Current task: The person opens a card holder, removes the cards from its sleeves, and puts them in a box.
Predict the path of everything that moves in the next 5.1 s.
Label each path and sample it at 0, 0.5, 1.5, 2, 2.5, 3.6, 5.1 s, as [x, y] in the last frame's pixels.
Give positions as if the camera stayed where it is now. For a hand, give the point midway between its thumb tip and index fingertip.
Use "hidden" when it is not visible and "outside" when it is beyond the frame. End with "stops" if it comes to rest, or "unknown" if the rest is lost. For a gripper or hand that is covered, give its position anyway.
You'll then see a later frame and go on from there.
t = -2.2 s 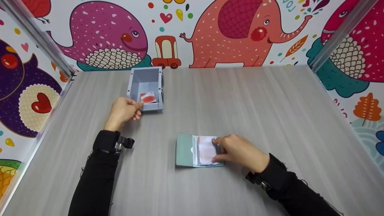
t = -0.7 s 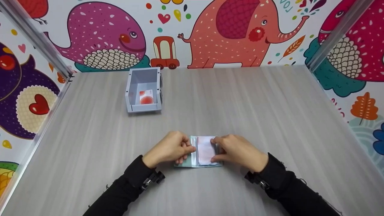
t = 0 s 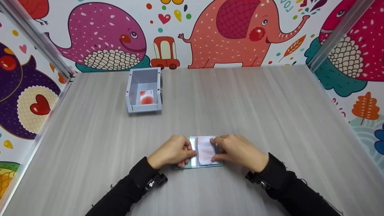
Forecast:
left hand: [193, 159] [193, 159] [191, 156] [197, 151] [196, 151] [183, 152] [178, 155]
right hand: [212, 155] [213, 156] [212, 155] [204, 155] [203, 160] [211, 153] [213, 152]

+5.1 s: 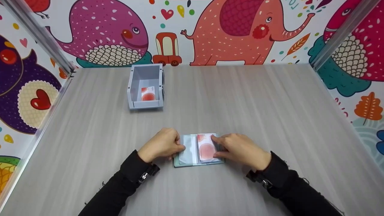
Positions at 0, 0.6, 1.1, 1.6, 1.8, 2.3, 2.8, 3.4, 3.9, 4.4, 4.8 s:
left hand: [179, 152] [186, 153] [193, 156] stops

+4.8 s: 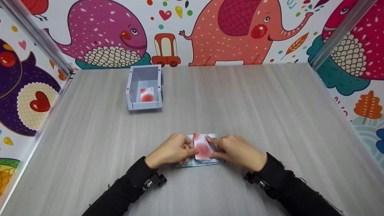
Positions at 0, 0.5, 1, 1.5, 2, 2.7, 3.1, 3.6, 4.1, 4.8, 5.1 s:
red and white card: [203, 147] [203, 146] [201, 146] [198, 146] [194, 142] [188, 134] [184, 129] [177, 122] [169, 115] [151, 103] [148, 102]
left hand: [195, 156] [195, 155] [194, 153] [192, 151] [189, 146] [182, 140] [178, 136] [170, 129] [162, 122] [145, 111] [141, 110]

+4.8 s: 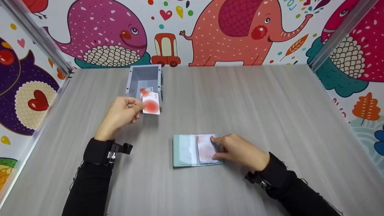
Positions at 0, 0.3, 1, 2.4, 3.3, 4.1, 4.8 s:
red and white card: [151, 103] [147, 101] [147, 103] [148, 95] [149, 88] stops
left hand: [144, 111] [141, 110] [140, 110] [142, 109] [144, 110] [170, 126] [186, 152]

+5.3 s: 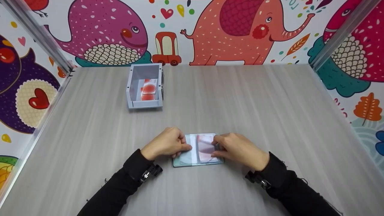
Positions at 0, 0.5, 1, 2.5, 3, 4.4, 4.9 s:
left hand: [187, 152] [187, 152] [190, 143] [180, 145] [178, 146] [191, 154] [193, 155]
right hand: [214, 154] [215, 155] [206, 153] [212, 150] [213, 150] [211, 150] [209, 150]

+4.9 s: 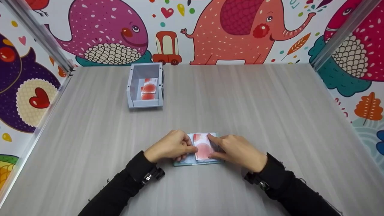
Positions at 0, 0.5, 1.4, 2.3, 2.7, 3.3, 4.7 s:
left hand: [193, 155] [194, 155] [195, 154] [197, 154] [197, 154] [196, 153] [191, 146]

